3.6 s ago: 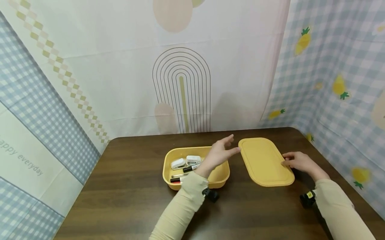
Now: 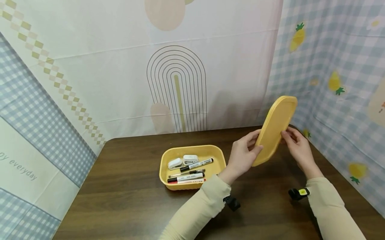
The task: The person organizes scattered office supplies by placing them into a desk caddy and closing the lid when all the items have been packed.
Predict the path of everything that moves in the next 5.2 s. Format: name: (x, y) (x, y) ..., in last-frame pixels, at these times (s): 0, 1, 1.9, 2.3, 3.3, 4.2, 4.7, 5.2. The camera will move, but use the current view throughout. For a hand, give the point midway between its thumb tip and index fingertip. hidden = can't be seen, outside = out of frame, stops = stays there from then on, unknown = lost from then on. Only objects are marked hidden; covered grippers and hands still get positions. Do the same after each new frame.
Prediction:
yellow plastic caddy lid: (276, 130) (270, 141) (230, 142) (221, 143) (218, 148) (193, 137) (192, 144) (192, 156)
left hand: (265, 138) (241, 150) (217, 158) (206, 157) (190, 162) (151, 124) (159, 130) (164, 143)
right hand: (284, 129) (280, 133) (250, 131) (241, 134) (253, 126) (239, 129) (223, 135) (219, 141)

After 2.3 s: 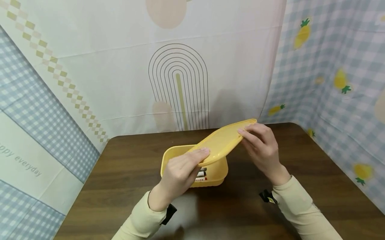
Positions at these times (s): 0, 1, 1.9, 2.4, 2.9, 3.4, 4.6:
yellow plastic caddy lid: (221, 143) (218, 147) (193, 136) (193, 143) (193, 155) (193, 161) (194, 163)
left hand: (206, 156) (190, 161) (151, 123) (160, 128) (165, 141) (168, 149) (169, 161)
right hand: (241, 133) (254, 125) (240, 128) (225, 134) (221, 140) (221, 145) unknown

